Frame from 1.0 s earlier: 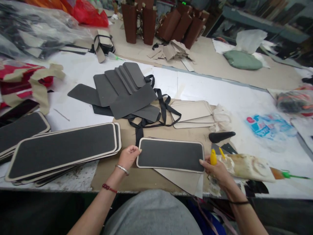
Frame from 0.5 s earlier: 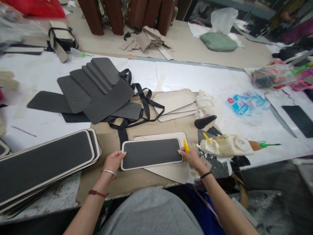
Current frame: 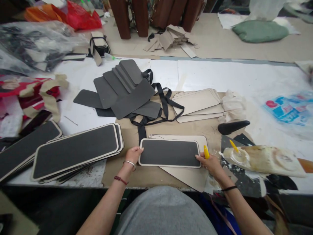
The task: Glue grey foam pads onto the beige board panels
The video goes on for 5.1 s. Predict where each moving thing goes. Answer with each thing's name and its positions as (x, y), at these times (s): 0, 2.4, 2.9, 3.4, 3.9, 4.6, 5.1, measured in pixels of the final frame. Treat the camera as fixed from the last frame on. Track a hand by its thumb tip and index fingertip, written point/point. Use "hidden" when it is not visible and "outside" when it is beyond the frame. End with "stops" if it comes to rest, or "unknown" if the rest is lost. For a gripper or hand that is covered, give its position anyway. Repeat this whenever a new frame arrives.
beige panel with grey foam pad attached: (170, 153) outside (74, 147) (134, 129) stops
yellow-handled glue brush: (207, 153) (120, 132) (130, 136) (175, 170) (184, 168) (224, 157) (296, 165)
beige board panel: (183, 175) (183, 175) (183, 175) (179, 158) (177, 154) (176, 142) (178, 143)
left hand: (146, 148)/(142, 153) (27, 156)/(29, 160) unknown
right hand: (197, 156)/(202, 160) (107, 139)/(117, 140) (125, 139)/(127, 140) (176, 180)/(173, 172) (190, 169)/(187, 168) (221, 151)/(213, 156) (290, 157)/(277, 162)

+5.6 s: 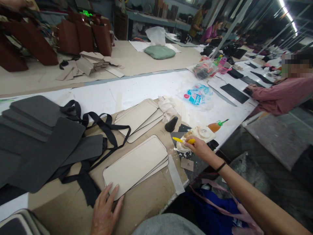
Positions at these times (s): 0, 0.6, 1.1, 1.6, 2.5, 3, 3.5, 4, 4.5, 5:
yellow-handled glue brush: (190, 142) (195, 148) (208, 147) (177, 157) (160, 145) (140, 164) (164, 148) (155, 169) (123, 192) (140, 177)
left hand: (119, 197)/(118, 186) (119, 200)/(119, 190) (119, 200)/(117, 191) (115, 203)/(115, 195) (114, 202)/(114, 197) (113, 204)/(114, 197) (114, 204)/(115, 196) (113, 205)/(113, 198) stops
right hand: (186, 143)/(186, 142) (189, 149)/(188, 148) (201, 144)/(202, 145) (173, 155)/(175, 154) (154, 142)/(157, 144) (134, 161)/(139, 161) (158, 147)/(161, 148) (150, 169)/(151, 168) (118, 192)/(120, 192) (138, 175)/(140, 173)

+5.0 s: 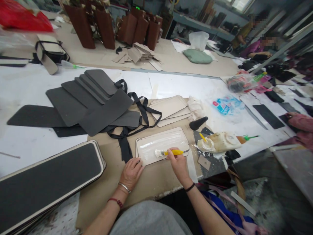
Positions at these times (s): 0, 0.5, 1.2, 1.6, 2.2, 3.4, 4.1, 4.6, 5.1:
yellow-handled glue brush: (171, 153) (185, 150) (195, 141) (178, 139) (179, 135) (205, 153) (167, 153) (156, 139) (186, 137)
right hand: (171, 149)/(170, 151) (181, 147)/(181, 148) (191, 138)/(190, 140) (174, 135)/(174, 138) (179, 132)/(178, 135) (202, 149)/(200, 150) (165, 150)/(162, 152) (155, 135)/(153, 137) (186, 133)/(183, 135)

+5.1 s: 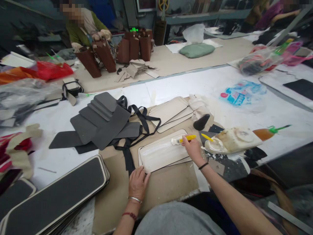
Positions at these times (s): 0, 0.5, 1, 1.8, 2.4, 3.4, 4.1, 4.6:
yellow-handled glue brush: (185, 140) (185, 148) (167, 158) (192, 151) (197, 142) (118, 116) (200, 157) (201, 154)
grey foam pad: (111, 127) (111, 127) (111, 127) (111, 127) (111, 127) (110, 127) (163, 167) (163, 162)
left hand: (148, 174)/(146, 170) (148, 173)/(146, 170) (148, 173)/(146, 171) (148, 174)/(146, 170) (148, 174)/(146, 170) (137, 171)/(135, 165) (143, 170)/(138, 166) (141, 174)/(140, 175)
right hand: (183, 136)/(182, 138) (181, 144)/(181, 147) (165, 155)/(165, 158) (189, 148)/(188, 149) (195, 140)/(193, 141) (113, 118)/(117, 120) (193, 158)/(194, 162) (194, 154)/(196, 159)

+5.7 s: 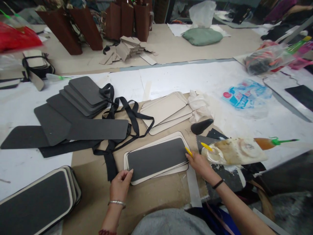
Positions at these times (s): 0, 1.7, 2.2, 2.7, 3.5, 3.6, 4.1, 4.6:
beige board panel: (157, 160) (157, 160) (152, 160) (149, 160) stops
grey foam pad: (157, 159) (158, 155) (153, 158) (150, 159) stops
left hand: (134, 170)/(130, 178) (132, 171)/(128, 170) (122, 169)/(121, 174) stops
right hand: (187, 154)/(188, 156) (187, 151)/(189, 151) (179, 154)/(182, 158) (179, 154)/(182, 158) (180, 155)/(181, 155) (179, 155)/(181, 155) (180, 153)/(181, 155) (181, 157)/(182, 156)

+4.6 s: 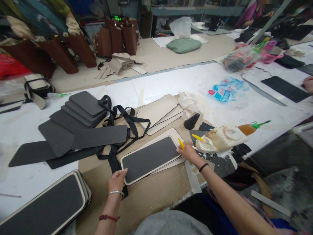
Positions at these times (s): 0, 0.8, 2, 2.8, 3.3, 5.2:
yellow-handled glue brush: (181, 144) (181, 145) (187, 155) (177, 160) (188, 156) (182, 148)
left hand: (128, 169)/(126, 173) (130, 167)/(128, 164) (166, 162)/(163, 153) (165, 159)/(163, 153) (166, 162)/(163, 153) (127, 166)/(128, 170)
right hand: (178, 151)/(179, 150) (178, 151)/(179, 151) (180, 158)/(178, 157) (183, 163)/(178, 157) (186, 157)/(186, 158) (176, 151)/(181, 154)

